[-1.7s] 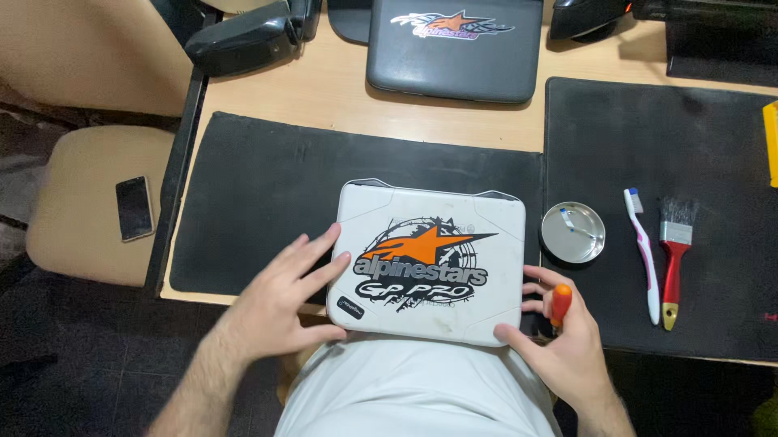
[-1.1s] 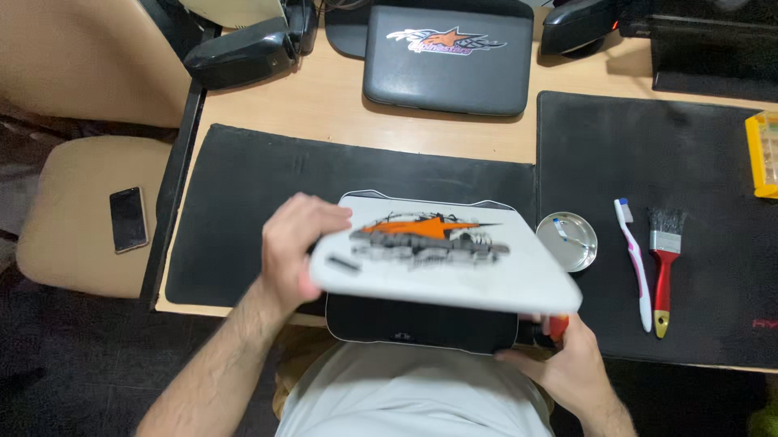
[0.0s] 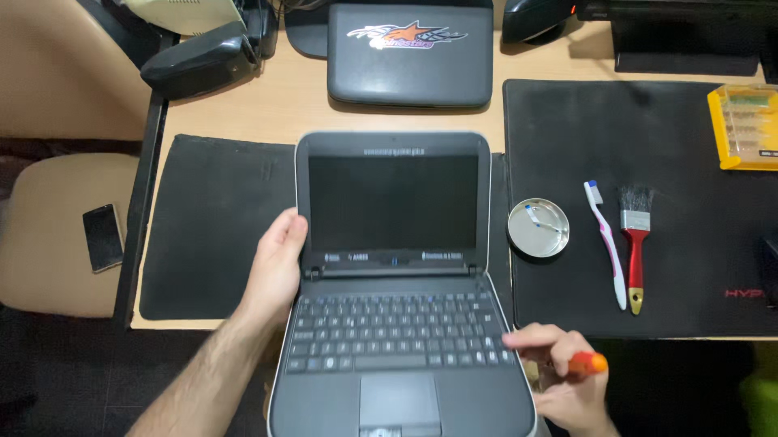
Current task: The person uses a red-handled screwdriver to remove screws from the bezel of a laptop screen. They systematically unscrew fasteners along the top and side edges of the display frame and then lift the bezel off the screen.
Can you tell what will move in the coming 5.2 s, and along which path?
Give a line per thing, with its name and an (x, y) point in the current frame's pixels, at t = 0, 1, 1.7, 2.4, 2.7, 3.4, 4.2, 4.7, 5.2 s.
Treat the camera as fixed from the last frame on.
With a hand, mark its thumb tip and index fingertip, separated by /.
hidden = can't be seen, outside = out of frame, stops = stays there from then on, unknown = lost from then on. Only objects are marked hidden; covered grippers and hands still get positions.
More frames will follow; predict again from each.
white netbook laptop with black keyboard: (396, 279) (398, 330) (397, 338) (397, 336) stops
red and orange screwdriver: (581, 364) (591, 403) (576, 401) (507, 330) (500, 332) (498, 336) (495, 339) (496, 323) (497, 330)
left hand: (301, 217)/(321, 218) (311, 282)/(303, 278) (314, 292)/(304, 267) (330, 246)/(325, 214) (333, 247)/(325, 215) (335, 248)/(325, 214) (338, 251)/(323, 215) (334, 267)/(322, 228) (337, 263)/(324, 227)
right hand: (511, 392)/(560, 373) outside/(577, 414) outside/(563, 409) (492, 341)/(493, 313) (485, 342)/(490, 319) (476, 345)/(485, 330) (494, 346)/(504, 337) (511, 324)/(483, 304) (502, 338)/(497, 325)

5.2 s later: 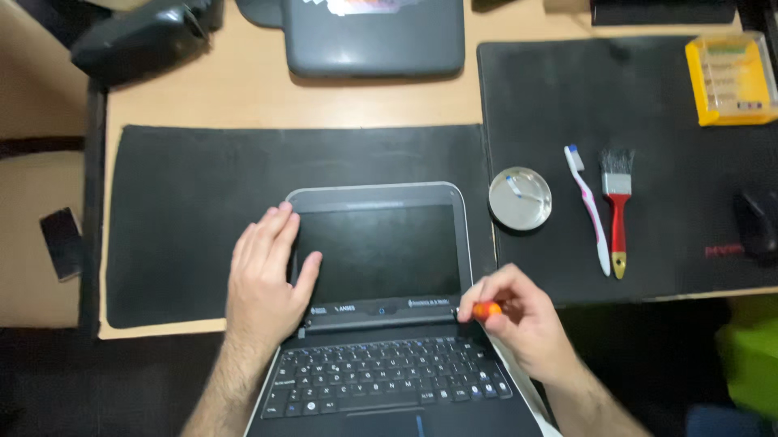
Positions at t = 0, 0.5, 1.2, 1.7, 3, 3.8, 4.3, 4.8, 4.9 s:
red and orange screwdriver: (483, 311) (477, 313) (483, 307) (486, 292) (477, 298) (539, 260) (578, 227) (483, 165) (479, 165)
right hand: (488, 319)/(483, 305) (499, 303)/(454, 301) (496, 318)/(484, 293) (502, 290)/(476, 285) (484, 304)/(459, 278) (512, 269)/(531, 243) (547, 218)/(551, 213) (469, 178)/(481, 142) (466, 177)/(475, 144)

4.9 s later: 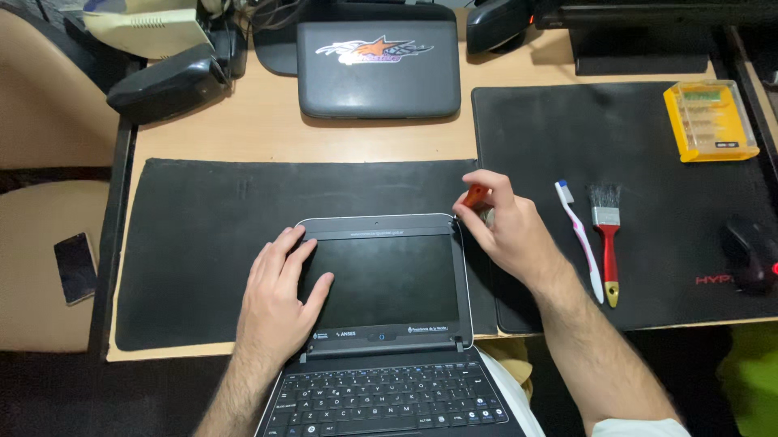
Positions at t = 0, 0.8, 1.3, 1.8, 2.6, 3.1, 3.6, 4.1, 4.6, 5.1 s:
left hand: (328, 274)/(314, 242) (329, 274)/(314, 242) (330, 249)/(321, 232) (407, 221)/(398, 220) (404, 231)/(405, 229) stops
right hand: (461, 209)/(468, 179) (476, 201)/(480, 172) (464, 198)/(470, 187) (466, 192)/(461, 185) (475, 182)/(459, 168) (472, 182)/(457, 181) (471, 187)/(467, 172) (462, 188)/(447, 171) (466, 190)/(458, 185) (467, 189)/(462, 183)

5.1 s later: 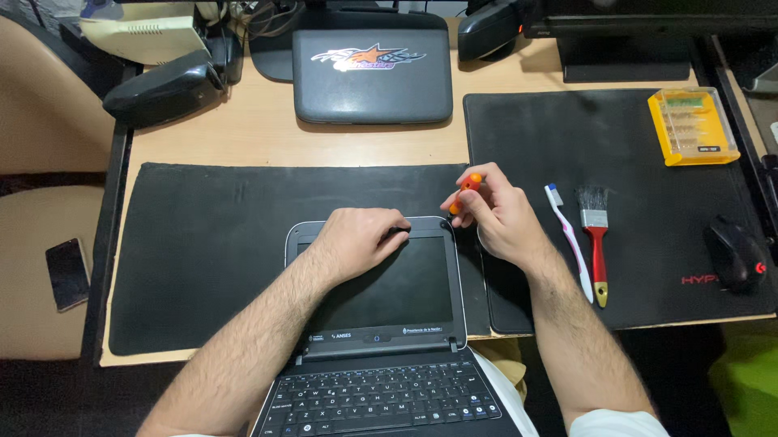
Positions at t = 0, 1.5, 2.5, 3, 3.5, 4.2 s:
red and orange screwdriver: (463, 195) (462, 201) (459, 200) (480, 188) (538, 214) (341, 217)
left hand: (403, 233)/(402, 226) (404, 232)/(405, 225) (402, 233)/(403, 225) (402, 232)/(404, 225) (398, 237)/(403, 224) (282, 228)/(291, 226)
right hand: (462, 192)/(457, 186) (468, 195)/(448, 182) (461, 199)/(449, 173) (493, 175)/(474, 166) (512, 228)/(524, 215) (337, 238)/(330, 210)

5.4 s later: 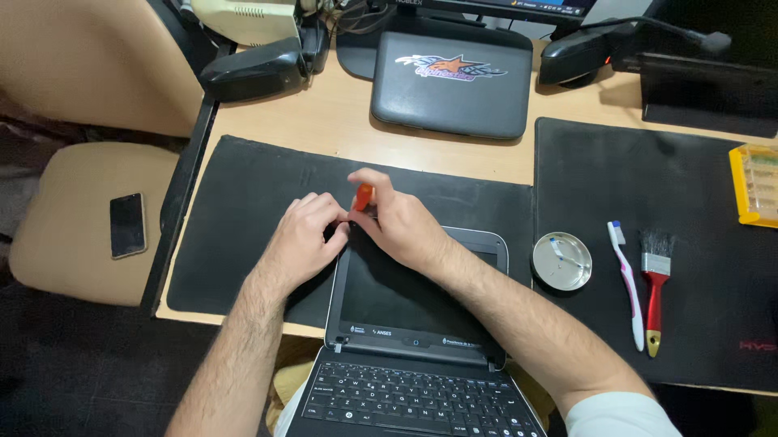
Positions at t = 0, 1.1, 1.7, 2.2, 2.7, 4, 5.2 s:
red and orange screwdriver: (362, 199) (354, 199) (353, 201) (358, 204) (360, 201) (359, 198) (462, 229)
right hand: (356, 213)/(356, 184) (357, 188)/(336, 183) (353, 191)/(339, 188) (365, 183)/(350, 169) (367, 180)/(347, 185) (368, 183)/(343, 176) (436, 253)/(436, 239)

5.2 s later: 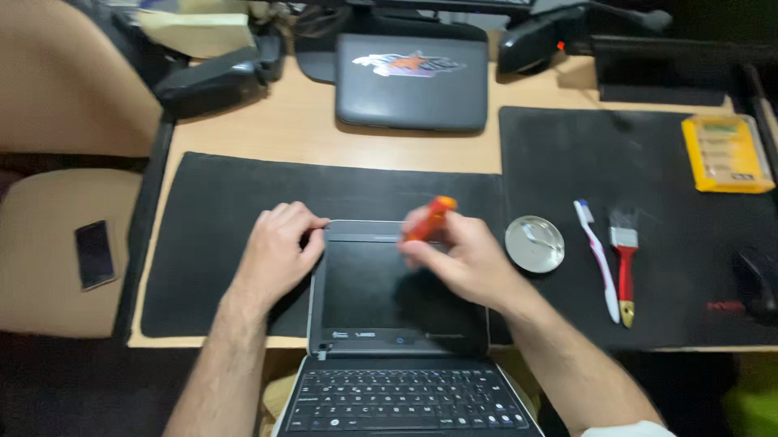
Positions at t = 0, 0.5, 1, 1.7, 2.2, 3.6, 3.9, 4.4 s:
red and orange screwdriver: (428, 222) (576, 240) (541, 250) (332, 319) (334, 319) (313, 341) (310, 349) (326, 337)
right hand: (405, 249)/(404, 234) (543, 240)/(558, 236) (502, 256)/(517, 252) (321, 341)/(321, 315) (322, 338)/(325, 314) (314, 342)/(295, 344) (312, 345)/(293, 359) (318, 352)/(312, 338)

